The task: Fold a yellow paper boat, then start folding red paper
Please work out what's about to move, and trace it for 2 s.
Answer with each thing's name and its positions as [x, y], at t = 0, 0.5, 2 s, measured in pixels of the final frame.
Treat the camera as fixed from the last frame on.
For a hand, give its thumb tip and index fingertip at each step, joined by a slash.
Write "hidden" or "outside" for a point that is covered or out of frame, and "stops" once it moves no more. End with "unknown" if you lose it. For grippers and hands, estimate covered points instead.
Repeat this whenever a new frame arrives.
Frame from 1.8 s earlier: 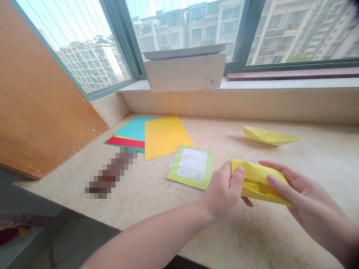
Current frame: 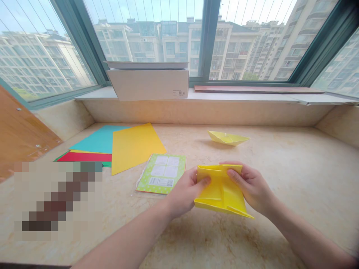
creased yellow folding paper: [222, 190] [218, 194] [214, 179]
left hand: [217, 178]/[218, 175] [210, 174]/[212, 177] [212, 174]/[207, 168]
right hand: [227, 171]/[218, 168] [226, 178]/[216, 179] [222, 172]/[220, 167]

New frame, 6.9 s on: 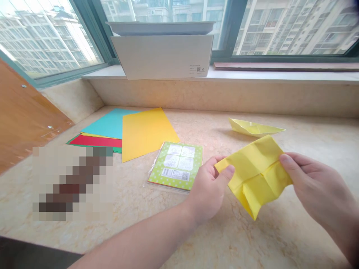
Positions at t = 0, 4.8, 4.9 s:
creased yellow folding paper: [256, 175] [250, 175] [249, 181]
left hand: [237, 164]/[233, 161] [242, 174]/[234, 161] [234, 169]/[224, 153]

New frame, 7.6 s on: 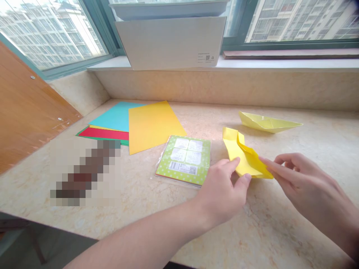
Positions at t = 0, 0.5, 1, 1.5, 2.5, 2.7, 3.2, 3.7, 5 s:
creased yellow folding paper: [245, 157] [244, 157] [247, 157] [263, 146] [273, 196] [281, 218] [328, 244] [295, 205] [261, 187]
left hand: [251, 175]/[243, 159] [251, 174]/[244, 161] [244, 165]/[240, 156] [255, 162]/[224, 135] [211, 169]/[227, 159] [219, 175]/[227, 165] outside [293, 263]/[263, 218] [234, 178]/[245, 174]
right hand: [276, 173]/[261, 162] [271, 171]/[261, 159] [277, 170]/[264, 156] [292, 180]/[276, 164] [314, 207]/[310, 199] [344, 206]/[329, 200] outside outside [257, 225]/[232, 190]

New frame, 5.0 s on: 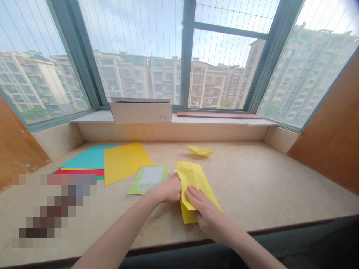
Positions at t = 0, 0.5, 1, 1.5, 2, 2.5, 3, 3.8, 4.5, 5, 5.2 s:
creased yellow folding paper: [196, 188] [200, 196] [196, 197] [195, 194] [196, 196] [196, 185] [196, 186] [188, 170] [190, 178] [199, 176] [201, 174]
left hand: [183, 187]/[190, 184] [204, 187]/[207, 177] [201, 189]/[201, 189] unknown
right hand: [196, 213]/[182, 194] [189, 225]/[181, 202] [215, 217]/[205, 211] [217, 204]/[211, 207] [211, 212]/[203, 203] [206, 183]/[205, 174] [203, 185]/[201, 187] [193, 155]/[190, 159] [195, 162]/[191, 170] [200, 161]/[203, 171] [202, 160]/[206, 170]

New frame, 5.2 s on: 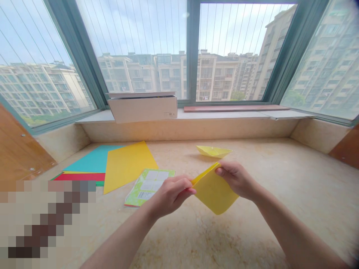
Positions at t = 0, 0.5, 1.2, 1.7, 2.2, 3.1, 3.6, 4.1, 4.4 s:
creased yellow folding paper: [214, 188] [216, 188] [204, 185] [205, 184] [202, 176] [190, 172] [190, 175] [211, 188] [200, 168]
left hand: [192, 191]/[190, 197] [192, 179]/[194, 169] [184, 175]/[180, 190] [197, 181]/[203, 193] [196, 179]/[206, 199] [185, 171]/[194, 181] [177, 167]/[186, 169] [199, 202]/[204, 200] [195, 179]/[197, 175]
right hand: [216, 169]/[221, 181] [215, 167]/[218, 178] [211, 169]/[210, 179] [213, 163]/[210, 172] [207, 164]/[201, 173] [205, 167]/[202, 180] [206, 171]/[204, 179] [220, 177]/[221, 178] [216, 166]/[216, 171]

